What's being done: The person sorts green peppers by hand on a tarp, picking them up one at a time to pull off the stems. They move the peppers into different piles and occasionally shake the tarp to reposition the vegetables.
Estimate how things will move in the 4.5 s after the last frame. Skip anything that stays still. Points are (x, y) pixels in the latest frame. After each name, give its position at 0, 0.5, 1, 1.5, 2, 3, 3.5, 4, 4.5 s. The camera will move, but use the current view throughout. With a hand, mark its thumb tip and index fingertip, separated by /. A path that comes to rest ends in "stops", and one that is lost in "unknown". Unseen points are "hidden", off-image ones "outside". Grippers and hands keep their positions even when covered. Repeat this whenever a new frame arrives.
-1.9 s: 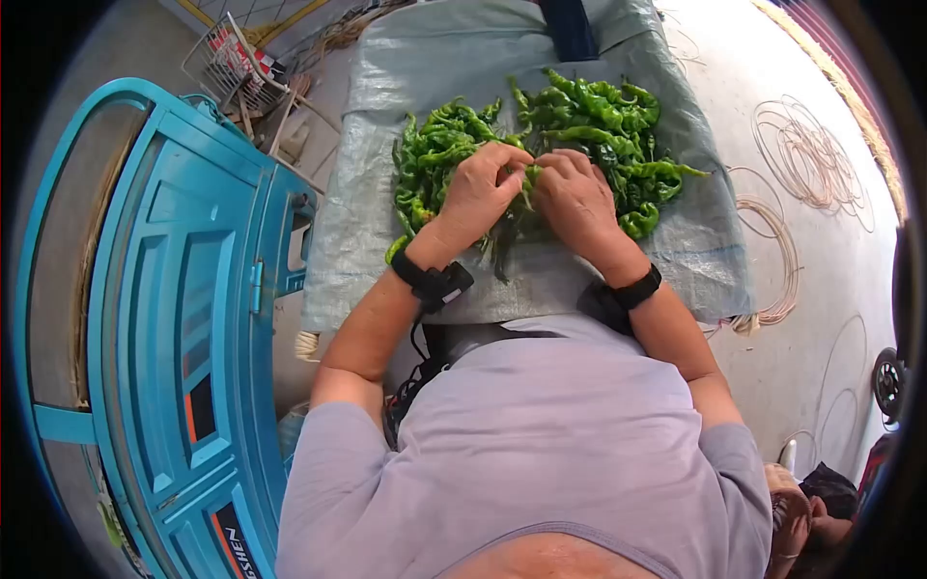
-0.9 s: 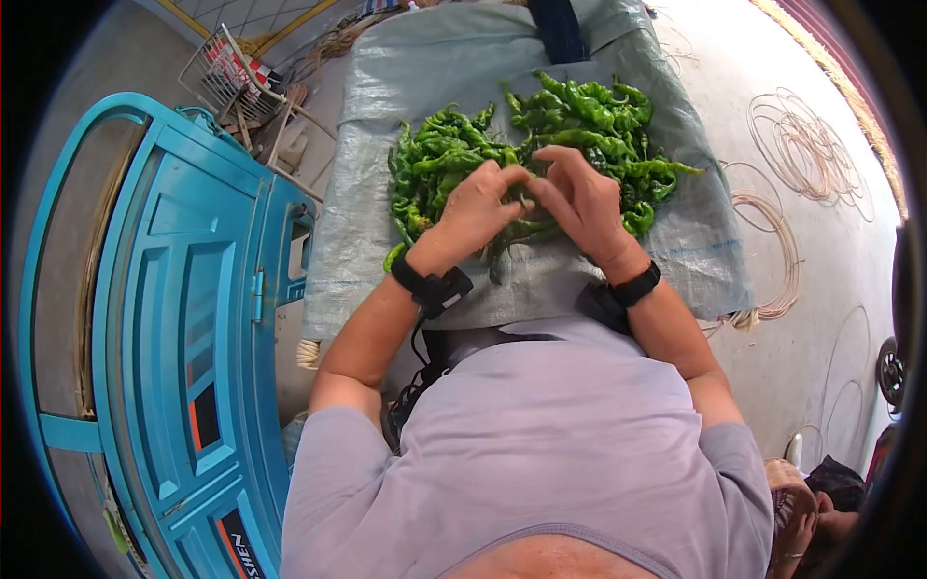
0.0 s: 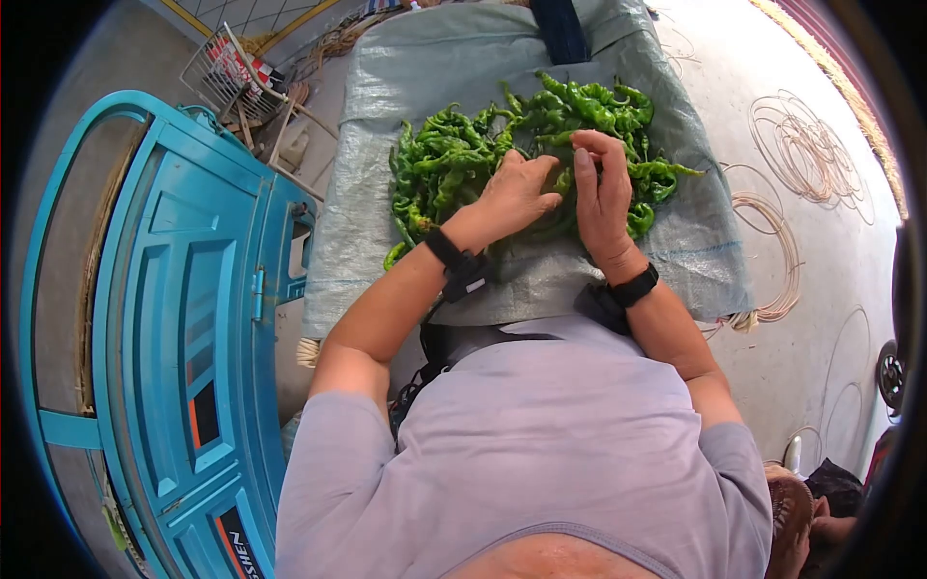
wrinkled light green pepper: (552, 177) (547, 155) (502, 139) (477, 134) (477, 134) hidden hidden hidden hidden
long slender green pepper: (543, 234) (543, 234) (543, 234) (543, 234) (560, 223) (508, 147) (495, 176) (511, 180) (505, 177)
left hand: (555, 200)/(554, 175) (529, 165)/(524, 144) (472, 143)/(472, 123) (528, 228)/(542, 201) (552, 238)/(542, 214) (465, 161)/(476, 157) (501, 177)/(507, 168) (502, 176)/(518, 173) (496, 179)/(506, 173)
right hand: (580, 151)/(579, 136) (588, 150)/(582, 134) (555, 165)/(547, 143) (580, 149)/(586, 127) (582, 152)/(580, 134) (573, 152)/(575, 146) (527, 190)/(533, 166) (523, 197)/(523, 173) (531, 187)/(531, 175)

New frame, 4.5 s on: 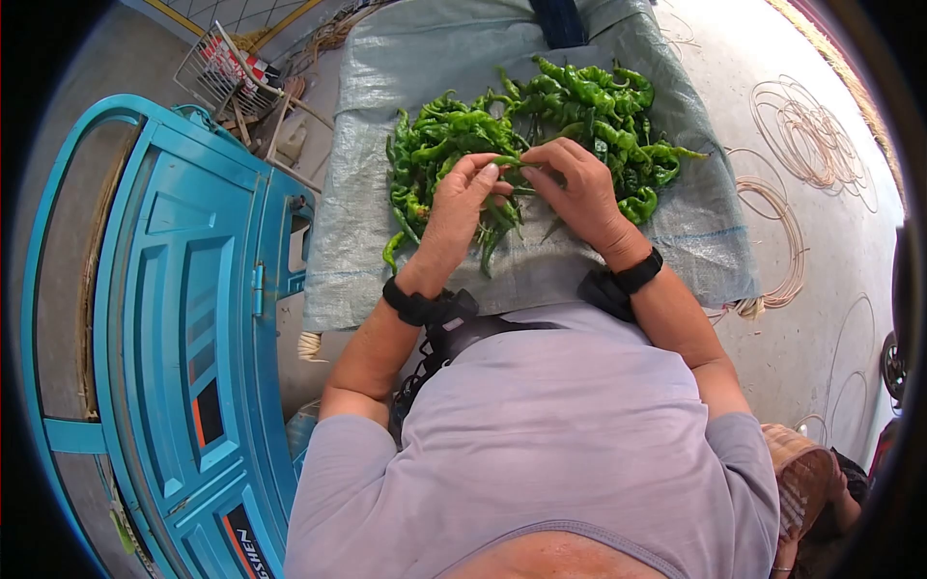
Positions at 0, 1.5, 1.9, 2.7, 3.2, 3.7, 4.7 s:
long slender green pepper: (503, 162) (469, 169) (469, 169) hidden hidden hidden hidden
long dark green pepper: hidden hidden (567, 217) (509, 136) (512, 126) (499, 144) hidden
left hand: (493, 165)/(504, 159) (555, 215)/(579, 184) (549, 228)/(571, 199) (481, 122)/(481, 112) (467, 129)/(488, 137) (465, 136)/(484, 143) (547, 203)/(545, 185)
right hand: (530, 172)/(530, 159) (593, 128)/(582, 121) (587, 130)/(579, 124) (542, 157)/(542, 139) (550, 151)/(539, 114) (533, 169)/(526, 150) (601, 182)/(584, 160)

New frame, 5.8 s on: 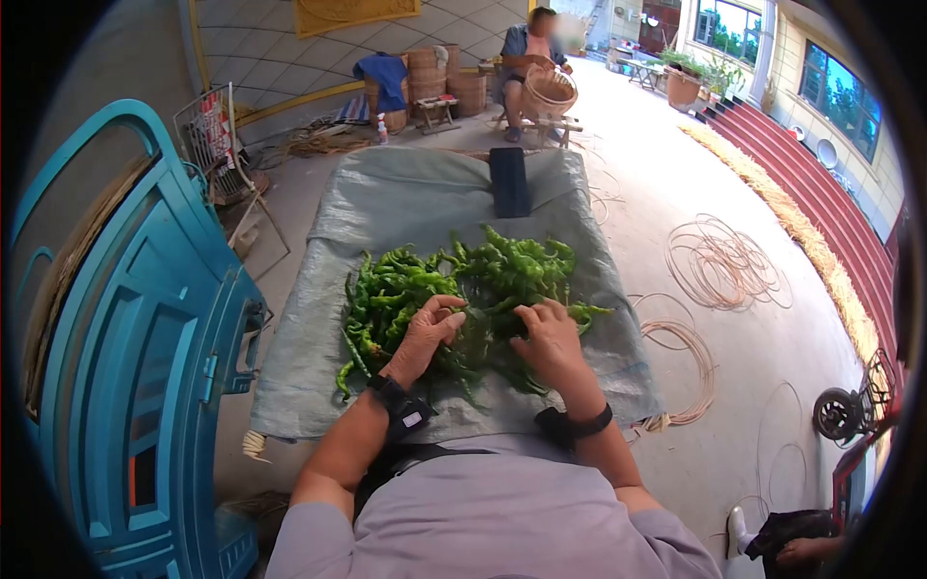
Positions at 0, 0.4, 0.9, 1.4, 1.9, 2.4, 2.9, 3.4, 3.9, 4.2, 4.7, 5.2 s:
dark green pepper: hidden hidden hidden (460, 299) (456, 302) (470, 332) hidden hidden hidden hidden hidden hidden
large light green pepper: hidden hidden hidden hidden (534, 325) (530, 282) (566, 279) (444, 299) (443, 289) (423, 293) (417, 290) hidden
tapered light green pepper: hidden hidden hidden hidden hidden hidden hidden (595, 301) (595, 301) (595, 301) (588, 306) (496, 309)
left hand: (460, 317)/(463, 305) (465, 322)/(471, 313) (470, 324)/(477, 318) (460, 313)/(463, 304) (459, 310)/(454, 298) (455, 318)/(460, 300) (469, 326)/(478, 319) (463, 319)/(470, 310) (452, 305)/(454, 297) (448, 300)/(431, 307) (429, 297)/(422, 311) (476, 330)/(483, 318)
right hand: (518, 338)/(518, 306) (514, 355)/(515, 341) (546, 297)/(545, 293) (494, 362)/(481, 336) (538, 339)/(541, 318) (569, 296)/(564, 294) (627, 287)/(615, 281) (529, 334)/(535, 318) (547, 329)/(548, 310) (542, 316)/(541, 304) (574, 345)/(589, 334) (504, 355)/(508, 337)

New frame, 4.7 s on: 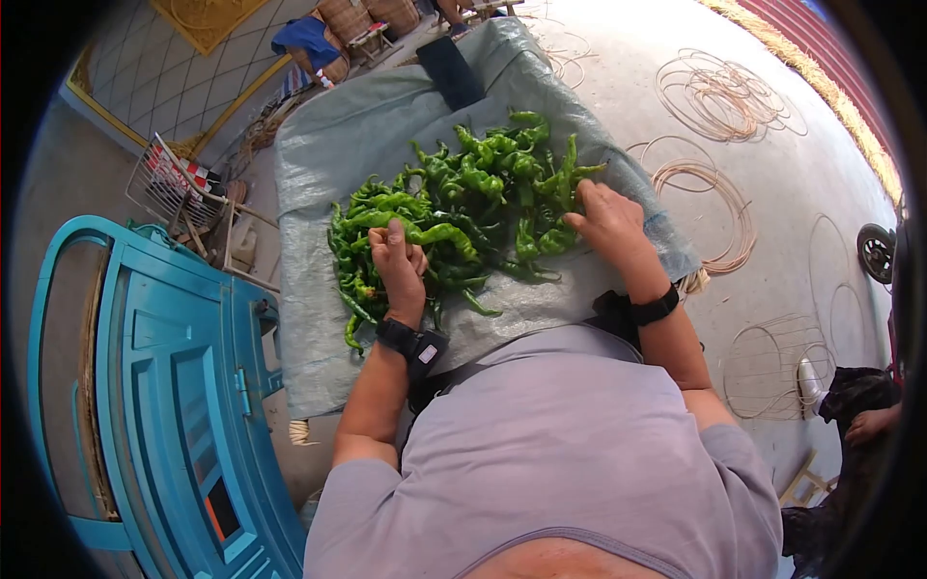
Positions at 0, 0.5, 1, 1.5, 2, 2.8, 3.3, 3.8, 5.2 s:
tapered light green pepper: (569, 166) (465, 206) (461, 209) (424, 196) hidden hidden hidden hidden hidden
curved light green pepper: hidden hidden hidden (558, 187) (533, 139) (449, 225) hidden hidden hidden
thick wrinkled green pepper: hidden hidden hidden hidden (538, 233) (523, 232) (533, 216) (453, 217) (447, 234)
left hand: (391, 222)/(394, 239) (450, 237)/(457, 220) (465, 244)/(466, 231) (401, 219)/(395, 205) (483, 223)/(462, 186) (412, 210)/(392, 200) (479, 237)/(476, 215) (438, 221)/(442, 177) (419, 214)/(408, 187)
right hand: (571, 215)/(584, 197) (489, 252)/(489, 231) (481, 263)/(488, 245) (582, 207)/(576, 197) (588, 146)/(579, 149) (522, 275)/(516, 255) (549, 224)/(542, 212) (541, 219)/(538, 201) (509, 212)/(519, 200)

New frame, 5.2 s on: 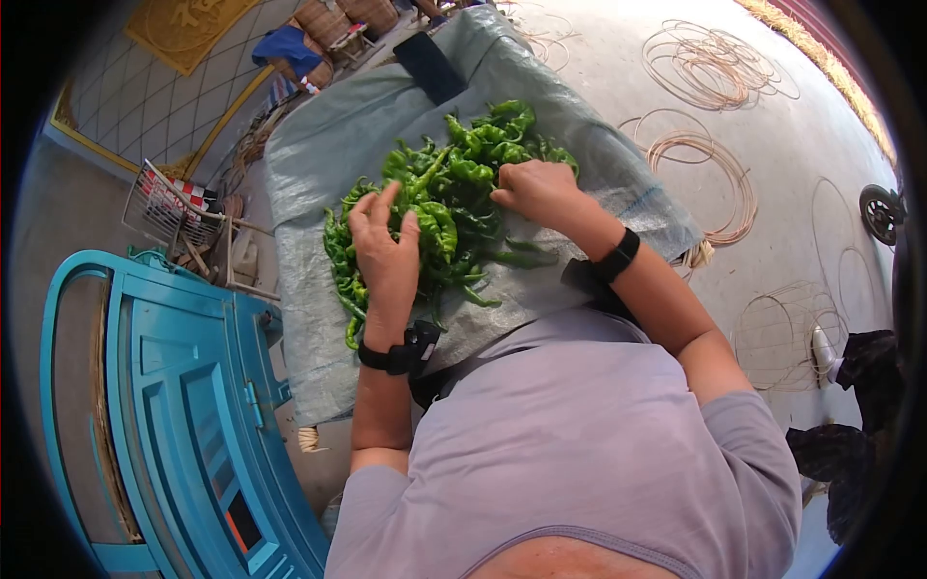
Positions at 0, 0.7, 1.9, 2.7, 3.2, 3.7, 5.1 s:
bunch of green peppers: hidden (478, 160) (465, 148) (443, 173) (440, 191) (440, 170) hidden
left hand: (406, 212)/(392, 186) (464, 224)/(460, 182) (477, 200)/(452, 146) (400, 195)/(382, 159) (411, 210)/(393, 182) (452, 215)/(448, 189) (542, 190)/(542, 164)
right hand: (499, 200)/(509, 187) (469, 218)/(474, 224) (515, 136)/(511, 142) (515, 151)/(504, 149) (487, 185)/(480, 155) (557, 176)/(556, 146) (512, 144)/(511, 135)

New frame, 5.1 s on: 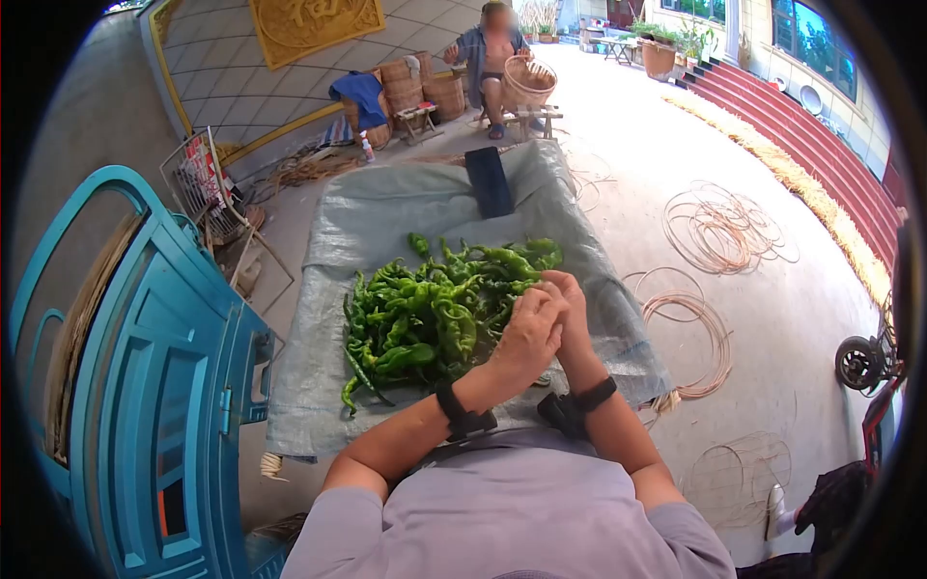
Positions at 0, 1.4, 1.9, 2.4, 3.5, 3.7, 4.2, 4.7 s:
left hand: (559, 326)/(567, 306) (571, 395)/(580, 371) (525, 352)/(531, 328) (493, 306)/(493, 283) (505, 331)/(502, 314) (516, 325)/(522, 297) (524, 321)/(526, 289) (503, 318)/(504, 289)
right hand: (544, 281)/(544, 272) (564, 283)/(560, 275) (564, 293)/(568, 278) (552, 313)/(561, 289) (552, 323)/(562, 302) (542, 311)/(555, 291) (542, 301)/(535, 298) (536, 344)/(542, 329)

